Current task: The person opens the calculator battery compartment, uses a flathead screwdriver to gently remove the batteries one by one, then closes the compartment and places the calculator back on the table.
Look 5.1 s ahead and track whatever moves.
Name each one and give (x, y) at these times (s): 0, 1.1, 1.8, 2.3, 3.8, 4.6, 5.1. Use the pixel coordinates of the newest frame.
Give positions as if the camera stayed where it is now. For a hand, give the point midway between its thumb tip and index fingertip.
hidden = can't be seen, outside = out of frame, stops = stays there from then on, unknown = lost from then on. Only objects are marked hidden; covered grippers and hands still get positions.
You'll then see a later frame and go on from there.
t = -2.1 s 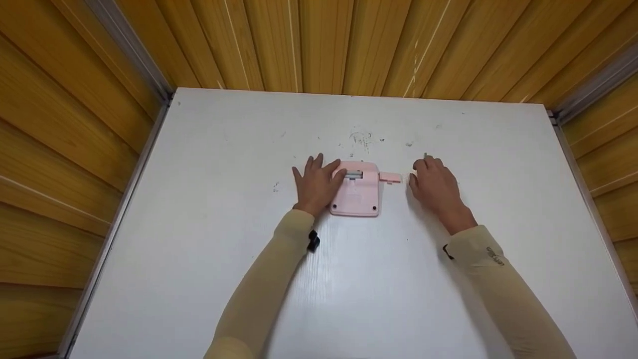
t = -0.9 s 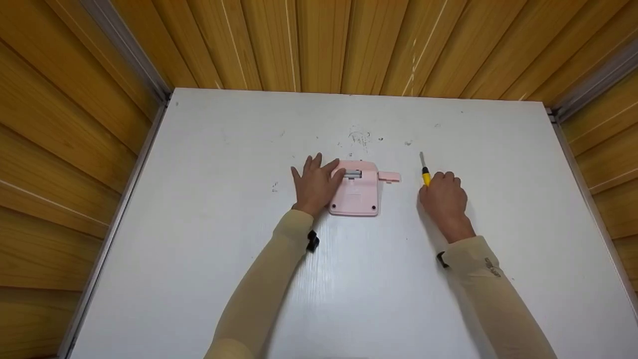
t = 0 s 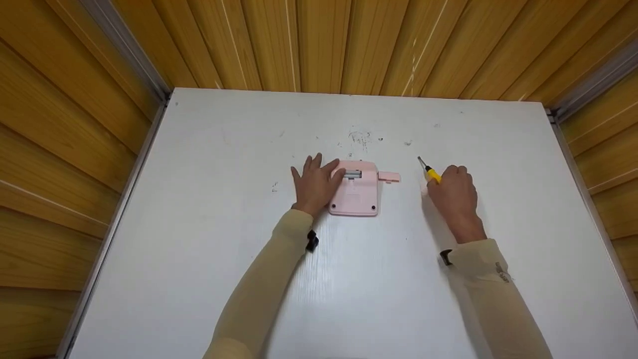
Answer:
yellow-handled screwdriver: (432, 173) (441, 167) (437, 169) (442, 165) (430, 167) (411, 154) (398, 154)
right hand: (447, 183) (451, 171) (448, 172) (449, 165) (439, 161) (422, 150) (410, 148)

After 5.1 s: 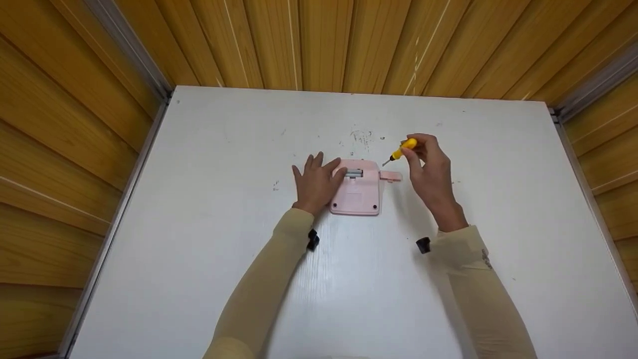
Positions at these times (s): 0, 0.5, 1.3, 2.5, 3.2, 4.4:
yellow-handled screwdriver: (400, 153) (387, 153) (377, 158) (382, 158) (392, 161) (395, 166)
right hand: (412, 147) (398, 148) (387, 152) (394, 155) (411, 156) (417, 163)

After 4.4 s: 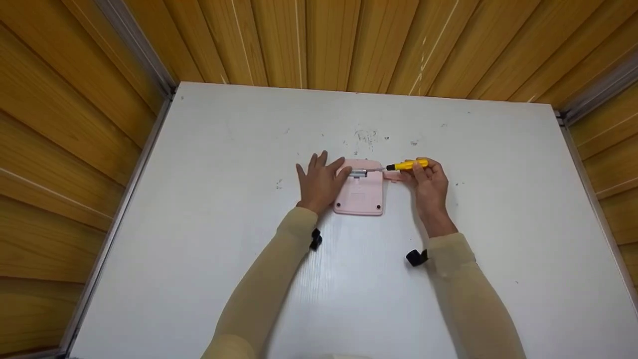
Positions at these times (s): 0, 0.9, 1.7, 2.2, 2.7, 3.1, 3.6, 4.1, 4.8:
yellow-handled screwdriver: (399, 167) (398, 168) (397, 170) (400, 166) (402, 163) (399, 162) (387, 163) stops
right hand: (422, 164) (420, 169) (420, 171) (424, 164) (425, 159) (419, 155) (402, 156) (397, 157) (395, 158)

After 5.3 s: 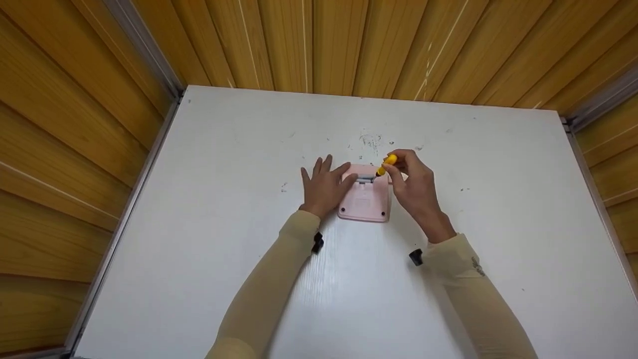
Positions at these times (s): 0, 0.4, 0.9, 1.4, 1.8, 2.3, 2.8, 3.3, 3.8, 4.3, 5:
yellow-handled screwdriver: (385, 168) (389, 169) (397, 170) (405, 176) (405, 178) (405, 176) (406, 175) (406, 174) (409, 173) (425, 165) (445, 161)
right hand: (393, 164) (400, 164) (414, 166) (426, 173) (427, 176) (428, 174) (428, 172) (428, 171) (431, 169) (445, 163) (458, 162)

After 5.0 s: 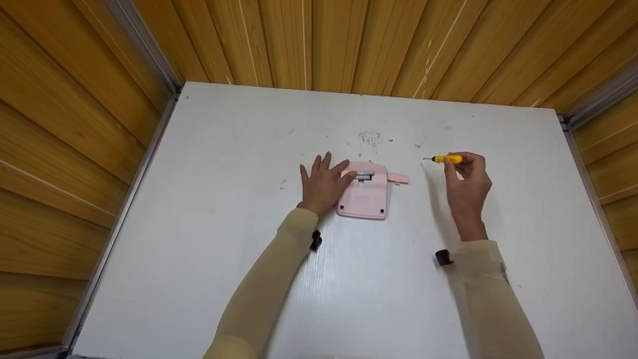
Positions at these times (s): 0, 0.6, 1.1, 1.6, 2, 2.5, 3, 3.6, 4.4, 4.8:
yellow-handled screwdriver: (444, 159) (452, 161) (454, 162) (453, 163) (448, 167) (441, 171) (439, 172) stops
right hand: (457, 160) (464, 163) (466, 163) (463, 165) (457, 170) (453, 178) (451, 180) (450, 182) (448, 179) (443, 171)

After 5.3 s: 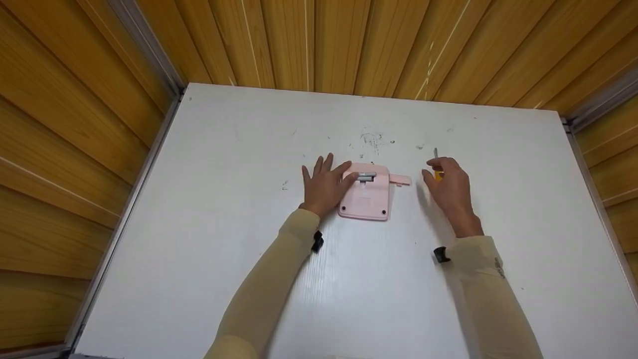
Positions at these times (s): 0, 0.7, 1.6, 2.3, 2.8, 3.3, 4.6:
right hand: (432, 171) (420, 172) (408, 173) (400, 172) (393, 172) (386, 174) (375, 178)

